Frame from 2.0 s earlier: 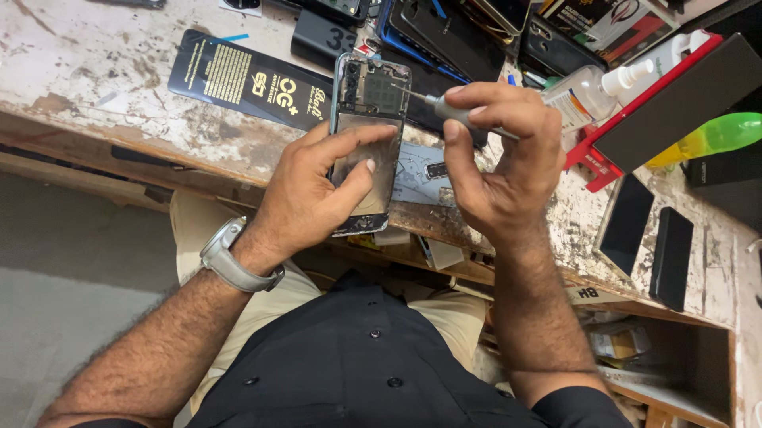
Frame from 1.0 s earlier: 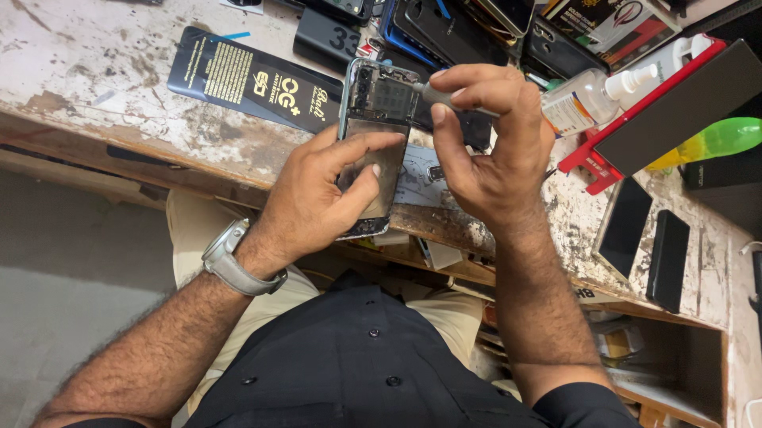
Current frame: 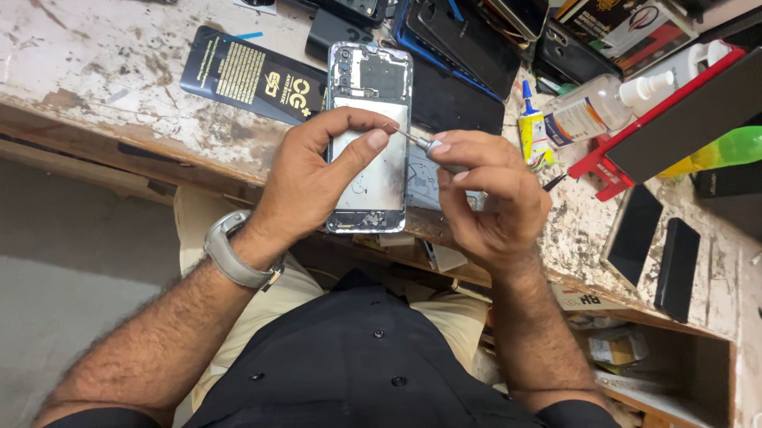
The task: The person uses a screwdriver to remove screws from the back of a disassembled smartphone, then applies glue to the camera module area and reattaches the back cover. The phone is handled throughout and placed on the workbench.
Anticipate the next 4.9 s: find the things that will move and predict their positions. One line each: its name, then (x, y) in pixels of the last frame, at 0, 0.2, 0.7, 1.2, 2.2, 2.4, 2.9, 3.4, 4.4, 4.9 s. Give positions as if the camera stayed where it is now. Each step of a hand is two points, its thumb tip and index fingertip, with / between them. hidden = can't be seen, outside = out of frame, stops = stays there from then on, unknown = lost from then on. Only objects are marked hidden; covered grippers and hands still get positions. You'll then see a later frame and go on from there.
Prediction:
opened smartphone with exposed internals: (368, 139) (370, 137) (370, 136) (392, 161) (392, 161) (392, 160) (391, 161) (392, 161) (389, 158) (387, 150)
silver precision screwdriver: (445, 155) (440, 159) (439, 161) (474, 115) (468, 112) (467, 111) (465, 114) (464, 110) (459, 94) (475, 76)
left hand: (379, 139)/(392, 130) (376, 136)/(387, 134) (376, 136)/(390, 134) (387, 178)/(416, 143) (389, 179)/(417, 145) (387, 179)/(415, 147) (388, 180)/(414, 150) (389, 180)/(416, 147) (388, 172)/(413, 140) (388, 170)/(413, 142)
right hand: (439, 170)/(465, 175) (432, 172)/(461, 177) (434, 176)/(461, 177) (469, 125)/(502, 120) (465, 120)/(492, 117) (464, 120)/(491, 120) (461, 122)/(490, 123) (452, 110)/(474, 106) (469, 87)/(469, 62) (457, 91)/(468, 54)

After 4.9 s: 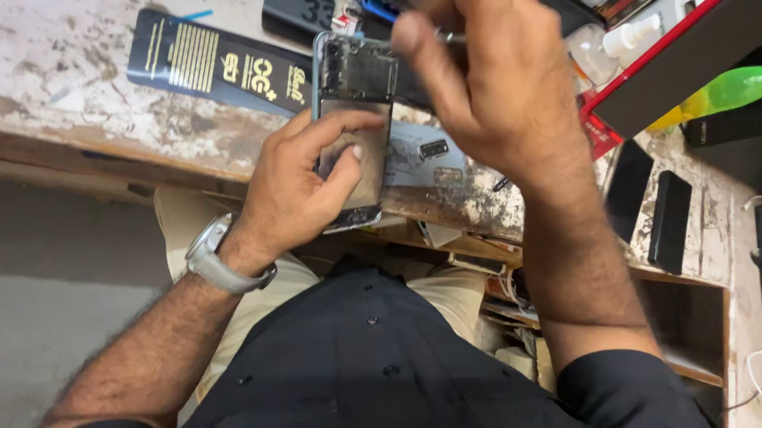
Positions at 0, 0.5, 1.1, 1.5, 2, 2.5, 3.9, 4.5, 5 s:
silver precision screwdriver: (431, 39) (412, 51) (481, 103) (461, 153) (453, 149) (437, 151) (463, 86) (460, 87) (451, 64)
left hand: (356, 154)/(379, 121) (351, 153)/(372, 117) (347, 150)/(368, 119) (345, 144)/(366, 116) (365, 143)/(372, 119) (364, 142)/(370, 135) (367, 148)/(374, 138) stops
right hand: (415, 59)/(420, 13) (396, 43)/(399, 4) (473, 100)/(523, 80) (453, 153)/(482, 138) (447, 155)/(485, 145) (431, 159)/(469, 149) (455, 87)/(488, 85) (453, 93)/(481, 92) (448, 60)/(468, 29)

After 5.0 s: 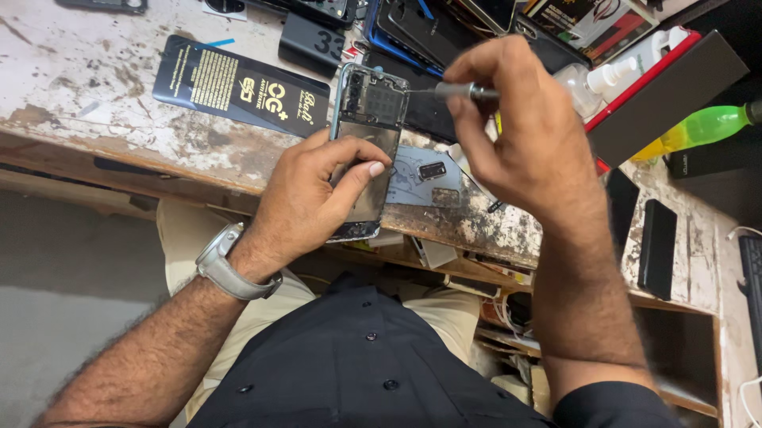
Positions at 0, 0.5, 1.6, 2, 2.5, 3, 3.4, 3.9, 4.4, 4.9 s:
opened smartphone with exposed internals: (363, 153) (361, 150) (357, 154) (351, 147) (345, 149) stops
silver precision screwdriver: (455, 90) (454, 81) (443, 79) (479, 111) (430, 157) (428, 158) (428, 156) (425, 157) stops
left hand: (374, 167)/(380, 160) (374, 168)/(381, 160) (369, 163)/(374, 156) (361, 149)/(371, 149) (350, 144)/(363, 144) (351, 144)/(364, 142) (348, 140)/(362, 144) (348, 141)/(363, 147) (347, 138)/(358, 141) (349, 139)/(362, 139)
right hand: (452, 87)/(471, 61) (455, 63)/(476, 39) (437, 77)/(445, 56) (476, 107)/(502, 91) (420, 163)/(440, 147) (420, 162)/(441, 146) (418, 162)/(439, 145) (416, 160)/(434, 143) (415, 163)/(430, 148) (414, 162)/(431, 150)

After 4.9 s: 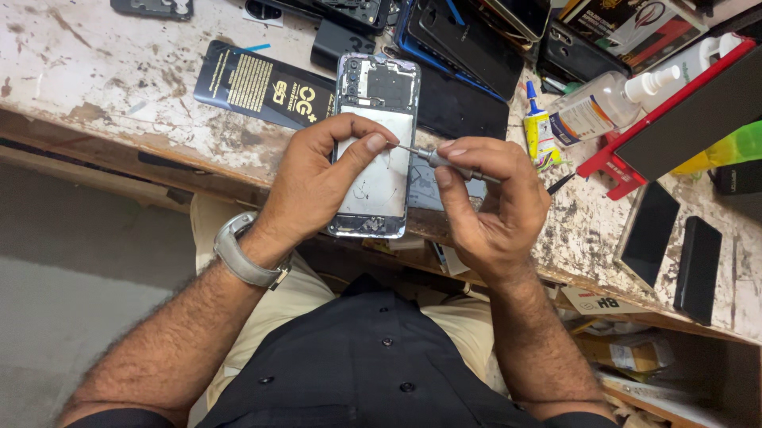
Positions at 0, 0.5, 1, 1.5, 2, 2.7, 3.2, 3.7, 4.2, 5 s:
opened smartphone with exposed internals: (374, 146) (362, 128) (365, 130) (368, 132) (363, 132) (364, 124) (367, 127) (366, 125) (373, 132) (369, 133)
silver precision screwdriver: (449, 163) (475, 203) (467, 197) (460, 191) (445, 182) (449, 176) (450, 179) (485, 159) (441, 148) (464, 153)
left hand: (380, 141)/(392, 142) (369, 130)/(382, 128) (371, 130)/(383, 128) (375, 134)/(387, 131) (371, 131)/(382, 129) (373, 128)/(384, 126) (372, 123)/(383, 122) (363, 121)/(383, 127) (366, 131)/(387, 138) (362, 131)/(385, 112)
right hand: (442, 166)/(460, 155) (470, 209)/(489, 194) (460, 199)/(474, 190) (454, 193)/(465, 185) (444, 182)/(448, 159) (453, 174)/(455, 159) (444, 178)/(445, 160) (472, 156)/(496, 140) (435, 153)/(456, 140) (460, 160)/(497, 146)

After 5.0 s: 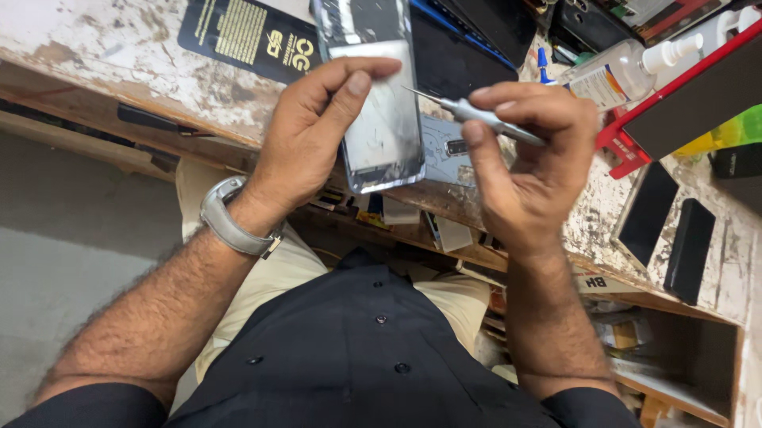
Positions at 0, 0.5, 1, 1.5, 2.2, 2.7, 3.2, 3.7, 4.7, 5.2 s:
opened smartphone with exposed internals: (374, 90) (370, 88) (371, 90) (369, 89) (368, 89) (367, 84) (369, 82) (364, 86) (355, 84) (357, 92)
silver precision screwdriver: (479, 115) (466, 173) (456, 178) (449, 181) (448, 180) (445, 176) (446, 169) (443, 182) (531, 147) (488, 170)
left hand: (367, 86)/(393, 68) (372, 117)/(379, 54) (371, 118)/(377, 56) (372, 118)/(378, 56) (373, 118)/(378, 53) (372, 114)/(377, 49) (372, 113)/(376, 41) (372, 115)/(374, 45) (361, 114)/(355, 45) (368, 106)/(370, 57)
right hand: (473, 124)/(515, 108) (462, 179)/(486, 176) (453, 182)/(474, 183) (447, 186)/(465, 183) (446, 186)/(480, 167) (448, 182)/(452, 162) (438, 175)/(443, 155) (433, 184)/(445, 157) (526, 146)/(558, 145) (486, 168)/(514, 161)

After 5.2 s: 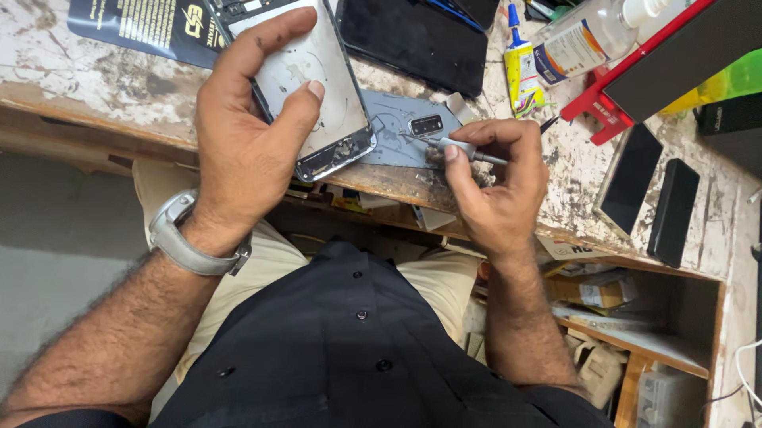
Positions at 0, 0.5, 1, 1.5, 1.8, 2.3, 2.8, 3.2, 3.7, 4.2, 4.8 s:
opened smartphone with exposed internals: (298, 74) (325, 79) (328, 79) (328, 82) (331, 83) (331, 83) (336, 90) (335, 90) (349, 118) stops
silver precision screwdriver: (457, 149) (440, 133) (427, 132) (430, 135) (428, 132) (429, 133) (429, 138) (430, 139) (412, 93) (393, 91) (373, 64)
left hand: (313, 89)/(306, 31) (360, 115)/(361, 95) (351, 109)/(359, 99) (351, 110)/(361, 98) (352, 108)/(361, 98) (350, 107)/(358, 98) (353, 113)/(363, 107) (355, 113)/(364, 107) (353, 140)/(375, 108) (358, 141)/(379, 111) (359, 142)/(379, 116)
right hand: (456, 146)/(484, 137) (433, 141)/(474, 135) (422, 142)/(459, 135) (423, 143)/(463, 140) (421, 143)/(463, 140) (422, 143)/(463, 141) (420, 149)/(458, 153) (420, 149)/(461, 153) (407, 107)/(440, 106) (386, 102)/(415, 100) (366, 61)/(384, 29)

